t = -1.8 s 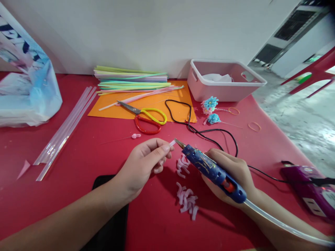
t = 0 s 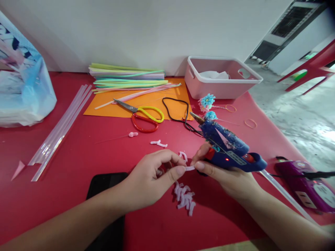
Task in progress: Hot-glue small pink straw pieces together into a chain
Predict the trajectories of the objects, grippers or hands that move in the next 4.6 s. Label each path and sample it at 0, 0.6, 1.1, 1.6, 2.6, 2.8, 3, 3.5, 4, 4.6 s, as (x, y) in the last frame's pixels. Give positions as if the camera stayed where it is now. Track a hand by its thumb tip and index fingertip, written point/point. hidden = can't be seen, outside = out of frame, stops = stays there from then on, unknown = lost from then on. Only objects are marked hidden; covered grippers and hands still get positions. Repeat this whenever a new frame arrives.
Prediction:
blue hot glue gun: (228, 147) (230, 146) (215, 162) (210, 165) (206, 173) (205, 173) (205, 175) (212, 162) (209, 167) (204, 170)
small pink straw piece: (189, 168) (187, 162) (171, 139) (169, 140) (170, 142) (170, 142) (170, 142) (171, 138) (170, 139) (169, 140)
left hand: (187, 167)/(183, 173) (184, 162)/(179, 169) (170, 144)/(165, 150) (168, 143)/(163, 151) (166, 145)/(161, 154) (167, 144)/(161, 154) (167, 145)/(161, 154) (171, 142)/(166, 148) (170, 143)/(167, 149) (167, 143)/(164, 151)
right hand: (194, 164)/(195, 162) (203, 156)/(200, 154) (209, 166)/(205, 156) (204, 169)/(200, 158) (199, 172)/(196, 163) (199, 173)/(196, 164) (200, 174)/(197, 166) (207, 165)/(203, 159) (202, 169)/(200, 161) (199, 169)/(197, 161)

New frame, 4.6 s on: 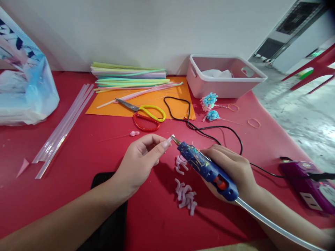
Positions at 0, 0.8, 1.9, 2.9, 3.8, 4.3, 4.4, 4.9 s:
blue hot glue gun: (206, 169) (211, 170) (231, 146) (224, 145) (219, 160) (217, 167) (218, 168) (217, 170)
small pink straw piece: (170, 139) (171, 138) (194, 171) (191, 170) (174, 139) (171, 136) (172, 138) (172, 140)
left hand: (169, 142)/(166, 150) (168, 142)/(167, 148) (196, 172)/(185, 178) (188, 168)/(180, 175) (177, 149)/(167, 154) (172, 142)/(165, 147) stops
right hand: (201, 169)/(199, 161) (202, 171)/(201, 165) (201, 166)/(205, 158) (198, 166)/(201, 154) unknown

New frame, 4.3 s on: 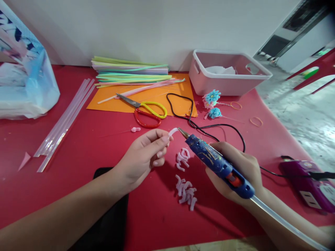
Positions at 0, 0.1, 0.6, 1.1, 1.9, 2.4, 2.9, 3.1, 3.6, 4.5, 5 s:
blue hot glue gun: (218, 164) (219, 165) (218, 167) (216, 168) (210, 167) (206, 167) (206, 168) (206, 168) (204, 170) (203, 174) (208, 167)
left hand: (174, 138)/(167, 143) (173, 138)/(168, 142) (172, 138)/(169, 143) (171, 139)/(168, 143) (166, 138)/(163, 147) (165, 137)/(162, 147) (165, 138)/(160, 150) (166, 138)/(161, 150) (166, 139)/(160, 151) (167, 140)/(162, 152) (169, 138)/(168, 147)
right hand: (210, 165)/(208, 157) (211, 165)/(208, 158) (211, 166)/(208, 159) (206, 165)/(208, 159) (204, 163)/(202, 158) (203, 165)/(201, 158) (202, 164)/(200, 159) (201, 164)/(200, 158) (203, 165)/(199, 161) (200, 169)/(198, 164) (203, 165)/(202, 160)

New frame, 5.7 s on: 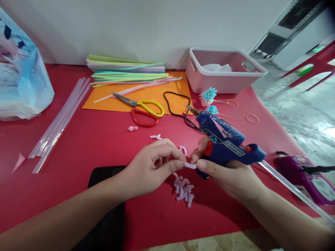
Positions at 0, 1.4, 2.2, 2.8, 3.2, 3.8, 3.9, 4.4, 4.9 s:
blue hot glue gun: (224, 140) (212, 138) (216, 163) (212, 163) (212, 163) (211, 162) stops
small pink straw piece: (191, 166) (187, 155) (173, 135) stops
left hand: (183, 162)/(183, 170) (183, 157)/(182, 159) (174, 140)/(174, 142) (171, 138)/(172, 142) stops
right hand: (197, 161)/(196, 158) (192, 152)/(194, 148) (203, 162)/(209, 163) (203, 164)/(207, 165) (202, 165)/(205, 163) stops

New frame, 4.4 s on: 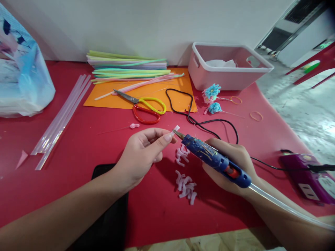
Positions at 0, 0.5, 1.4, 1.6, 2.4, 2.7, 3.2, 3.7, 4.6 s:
blue hot glue gun: (215, 159) (215, 158) (216, 157) (217, 157) (219, 159) (220, 159) (222, 158) (217, 159) (227, 121)
right hand: (205, 160)/(207, 161) (205, 160)/(208, 160) (205, 158)/(208, 158) (204, 157)/(207, 158) (205, 158)/(208, 157) (204, 158)/(209, 159) (204, 158)/(209, 158) (203, 159)/(207, 159) (210, 130)/(215, 135)

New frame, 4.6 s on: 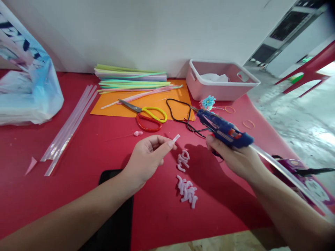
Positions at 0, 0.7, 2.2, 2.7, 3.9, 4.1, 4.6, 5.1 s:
blue hot glue gun: (222, 130) (196, 100) (219, 127) (220, 128) (217, 133) (218, 134) (224, 134) (224, 136)
small pink straw piece: (176, 139) (169, 139) (159, 141) hidden hidden hidden (163, 139) (163, 139)
small pink straw piece: hidden hidden hidden (182, 157) (186, 159) (187, 158) (189, 157) (187, 160)
left hand: (174, 141)/(172, 148) (170, 140)/(168, 148) (154, 143)/(155, 145) (179, 158)/(181, 157) (188, 155)/(177, 147) (189, 159)/(175, 143) (193, 154)/(186, 163) (188, 165)/(188, 174)
right hand: (208, 137)/(213, 142) (184, 107)/(199, 117) (206, 133)/(205, 136) (207, 134)/(207, 136) (193, 154)/(198, 146) (191, 157)/(195, 150) (194, 153)/(198, 151) (193, 153)/(195, 154)

